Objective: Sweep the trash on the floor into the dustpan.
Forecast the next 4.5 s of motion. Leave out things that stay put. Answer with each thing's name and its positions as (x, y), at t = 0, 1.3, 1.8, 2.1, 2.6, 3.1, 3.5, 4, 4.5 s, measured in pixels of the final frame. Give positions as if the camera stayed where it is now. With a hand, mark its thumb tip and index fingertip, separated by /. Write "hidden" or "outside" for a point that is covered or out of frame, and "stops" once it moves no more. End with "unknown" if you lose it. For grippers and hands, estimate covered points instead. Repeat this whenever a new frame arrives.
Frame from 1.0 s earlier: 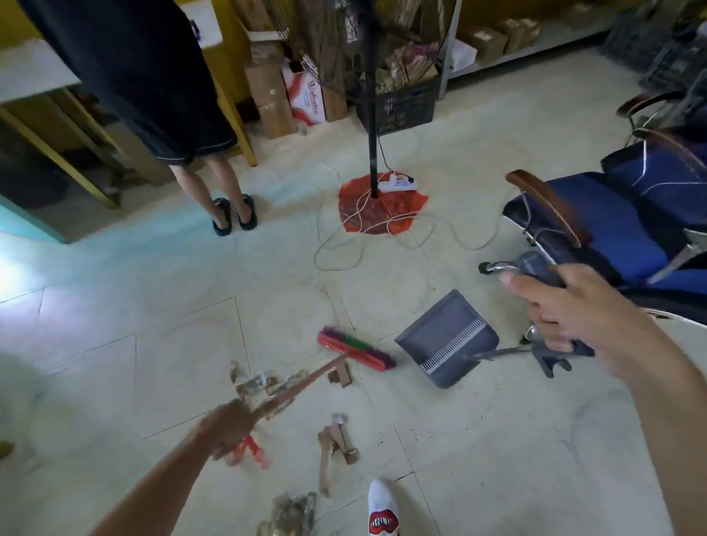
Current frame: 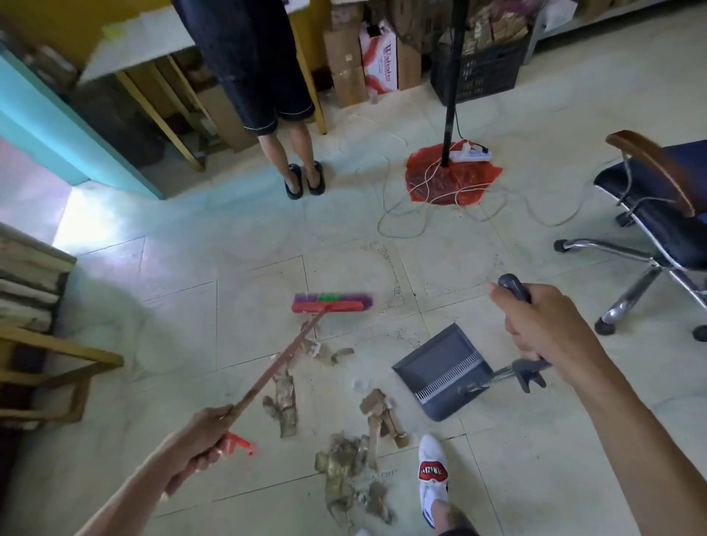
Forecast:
red broom with wooden handle: (282, 359) outside outside outside outside outside outside outside (176, 530)
gray long-handled dustpan: (444, 374) outside outside outside outside outside outside outside outside
left hand: (236, 407)/(234, 441) outside unknown
right hand: (489, 286)/(517, 315) outside outside outside outside outside outside outside outside

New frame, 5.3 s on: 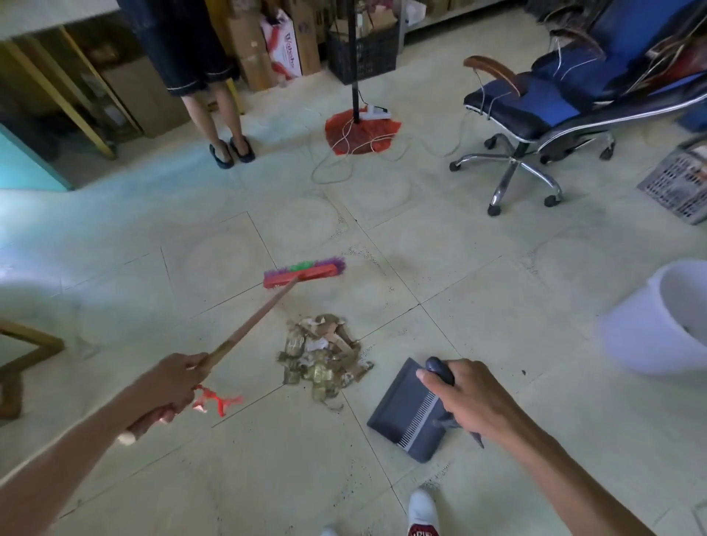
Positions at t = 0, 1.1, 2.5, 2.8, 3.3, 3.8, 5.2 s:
red broom with wooden handle: (263, 312) (251, 346) (371, 412) (321, 427) (345, 482) outside outside
gray long-handled dustpan: (412, 412) (369, 377) (434, 406) (438, 411) (452, 420) (500, 474) outside
pile of cardboard and tape scraps: (321, 357) (321, 357) (398, 410) (422, 425) (422, 425) (422, 425) outside
left hand: (200, 369)/(196, 378) (260, 391)/(249, 389) (350, 482)/(354, 468) (264, 522)/(274, 471) outside outside outside
right hand: (421, 371)/(453, 392) (368, 312)/(395, 332) (410, 322)/(436, 333) (418, 324)/(444, 335) (455, 327)/(486, 335) (521, 357)/(556, 367) (592, 440)/(646, 477)

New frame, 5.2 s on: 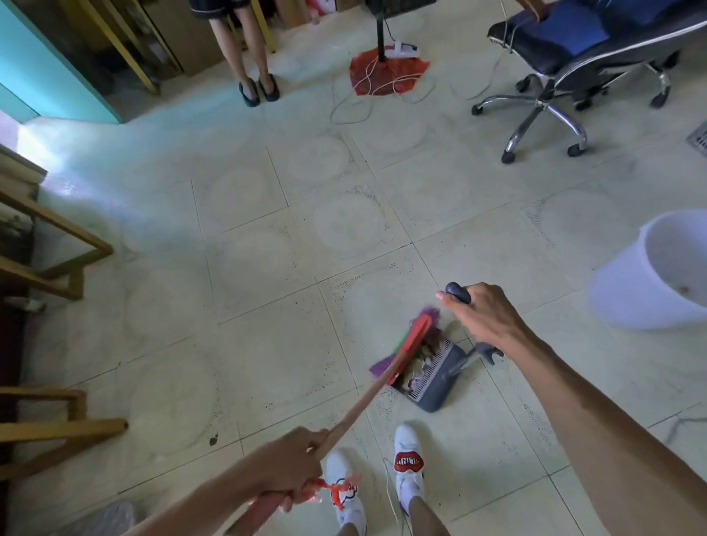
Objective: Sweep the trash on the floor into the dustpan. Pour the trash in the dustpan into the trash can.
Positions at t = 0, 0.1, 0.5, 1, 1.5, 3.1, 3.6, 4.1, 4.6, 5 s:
red broom with wooden handle: (365, 400) (365, 402) (330, 346) (400, 375) (443, 329) outside outside (687, 37) (665, 19) outside
gray long-handled dustpan: (431, 374) (431, 373) (433, 370) (447, 368) (481, 355) outside outside outside outside outside
pile of cardboard and tape scraps: (421, 356) (423, 358) (422, 348) (440, 346) (483, 339) outside outside outside outside outside
left hand: (311, 468)/(332, 444) (312, 468)/(334, 444) (282, 392)/(296, 374) (366, 435)/(372, 432) (418, 329)/(416, 336) outside outside (601, 68)/(601, 66) (583, 23)/(603, 26) (595, 8)/(605, 8)
right hand: (439, 293)/(467, 318) (441, 291)/(469, 317) (447, 288)/(475, 309) (450, 293)/(477, 315) (529, 269)/(568, 298) outside outside (642, 86)/(646, 101) (684, 146)/(681, 160) outside

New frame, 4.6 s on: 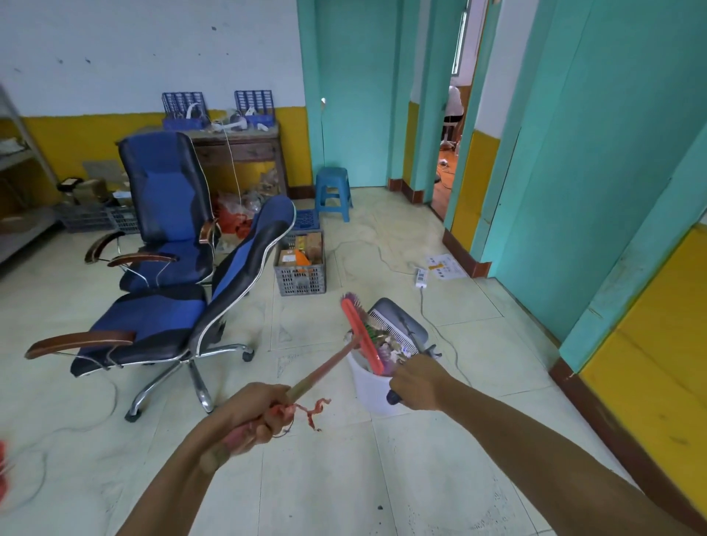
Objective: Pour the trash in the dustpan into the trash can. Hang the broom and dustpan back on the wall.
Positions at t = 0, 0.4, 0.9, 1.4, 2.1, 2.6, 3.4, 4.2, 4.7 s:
red broom with wooden handle: (331, 362) (325, 344) (348, 356) (349, 345) (372, 331) (403, 342) (467, 339) (598, 298) (662, 265)
gray long-handled dustpan: (395, 329) (403, 330) (395, 319) (392, 316) (444, 349) (445, 403) (480, 389) (664, 397) (656, 301)
pile of cardboard and tape scraps: (382, 346) (381, 353) (392, 366) (392, 366) (392, 366) (392, 366) (392, 366) (392, 366) hidden
left hand: (286, 405)/(299, 393) (287, 396)/(298, 393) (316, 402)/(322, 404) (326, 380)/(334, 378) (377, 278)/(396, 292) (409, 277)/(409, 281) (490, 257)/(483, 266) (632, 199)/(624, 220) outside/(703, 187)
right hand: (405, 384)/(414, 390) (439, 392)/(433, 378) (416, 338)/(426, 341) (410, 325)/(419, 327) (472, 232)/(485, 247) (510, 255)/(518, 270) (489, 258)/(482, 248) (609, 234)/(616, 222) (675, 208)/(677, 217)

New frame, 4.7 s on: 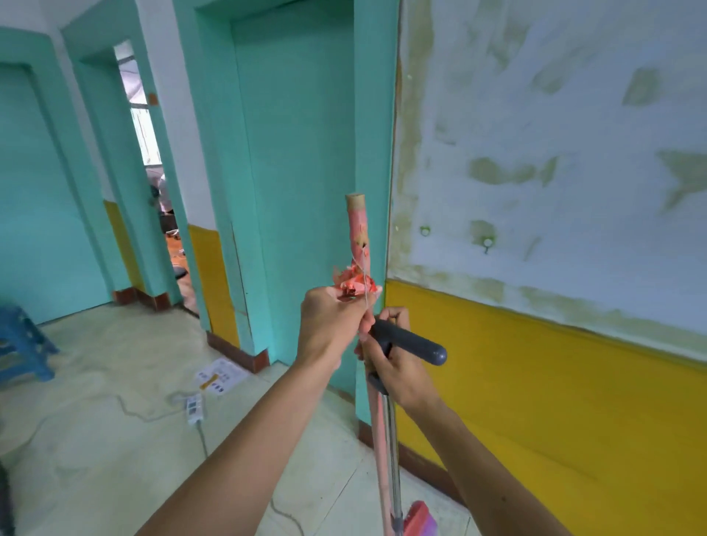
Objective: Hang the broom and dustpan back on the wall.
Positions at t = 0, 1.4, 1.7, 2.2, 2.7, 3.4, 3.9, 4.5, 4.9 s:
red broom with wooden handle: (379, 425) (448, 295) (451, 280) (455, 268) (471, 274) (471, 278) (474, 265) (471, 288) (471, 295)
gray long-handled dustpan: (394, 464) (449, 322) (452, 305) (437, 308) (451, 318) (453, 323) (467, 322) (468, 300) (467, 307)
left hand: (375, 288)/(370, 315) (479, 229)/(466, 245) (436, 221)/(439, 208) (460, 284)/(457, 282) (474, 299)/(465, 297) (475, 306)/(464, 299) (478, 320)/(472, 317) (466, 287)/(472, 282) (486, 270)/(485, 276)
right hand: (360, 334)/(368, 339) (477, 239)/(450, 261) (478, 223)/(457, 256) (448, 222)/(448, 243) (520, 211)/(496, 203) (484, 207)/(479, 203) (497, 182)/(492, 189) (483, 246)/(479, 249) (485, 251)/(480, 251)

